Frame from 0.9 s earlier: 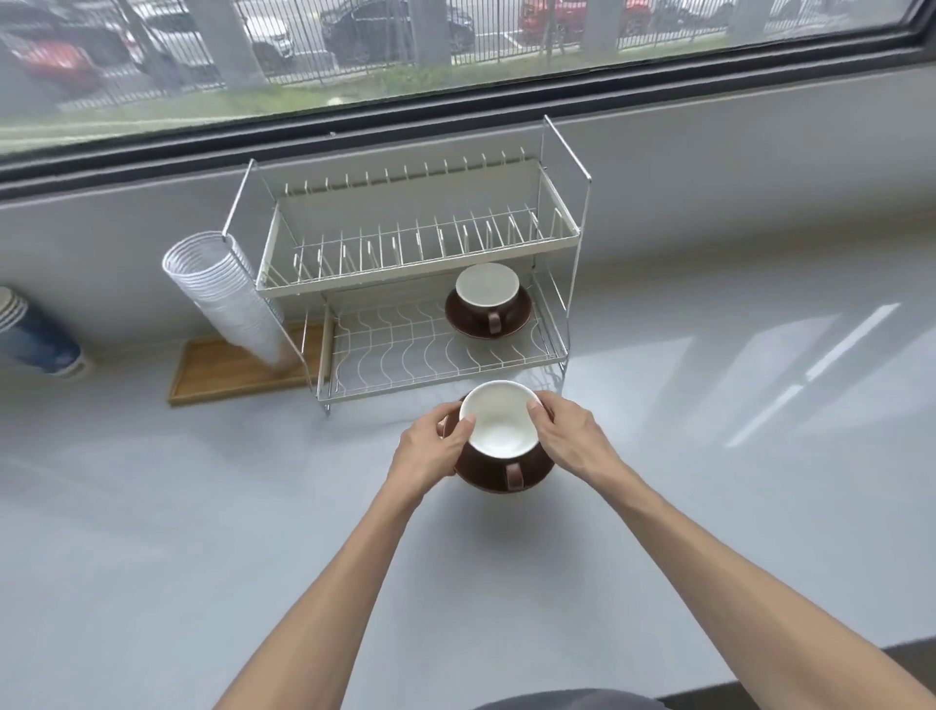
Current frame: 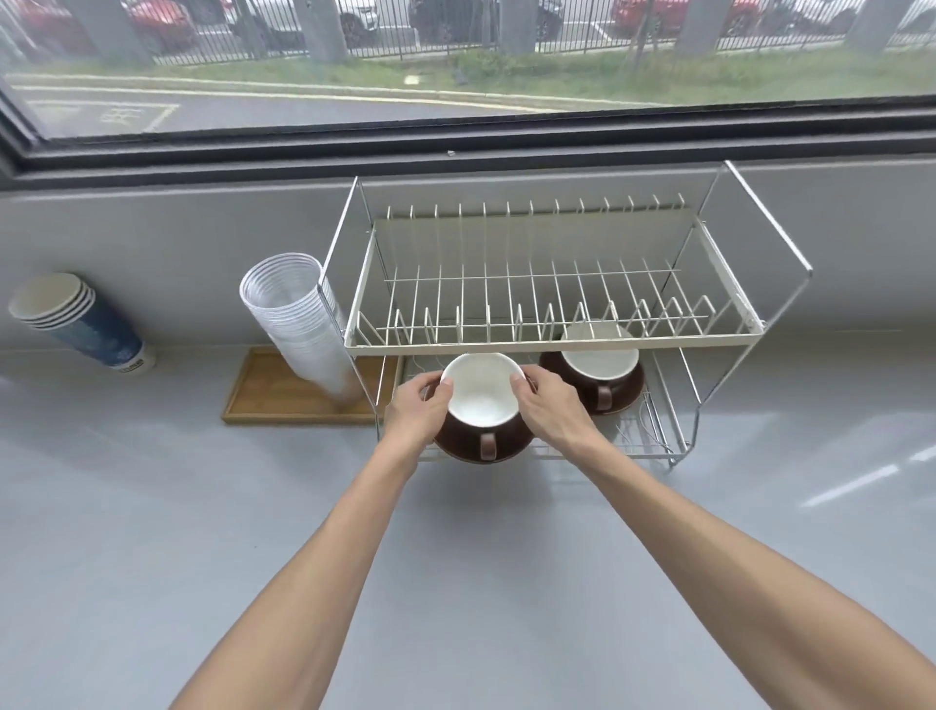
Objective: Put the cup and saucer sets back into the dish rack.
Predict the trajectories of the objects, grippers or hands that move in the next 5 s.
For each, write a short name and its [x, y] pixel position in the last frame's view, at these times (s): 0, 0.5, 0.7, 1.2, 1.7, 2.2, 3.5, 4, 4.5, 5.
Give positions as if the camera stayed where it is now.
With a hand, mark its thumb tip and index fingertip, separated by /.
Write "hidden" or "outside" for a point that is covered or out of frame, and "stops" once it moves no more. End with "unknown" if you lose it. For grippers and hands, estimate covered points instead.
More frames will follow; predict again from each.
brown cup and saucer set: [484, 405] [465, 380] stops
left hand: [453, 375]/[452, 374] [442, 350]/[433, 355] [434, 347]/[437, 353] [431, 345]/[428, 346] [475, 384]/[475, 371] [563, 353]/[552, 372] [564, 363]/[549, 368] [458, 366]/[460, 374] [429, 361]/[430, 379] [430, 366]/[432, 369]
right hand: [517, 372]/[510, 373] [489, 347]/[491, 368] [490, 342]/[488, 362] [489, 335]/[488, 357] [570, 383]/[571, 362] [639, 351]/[641, 376] [634, 353]/[630, 337] [538, 361]/[543, 347] [490, 340]/[497, 343] [498, 345]/[499, 358]

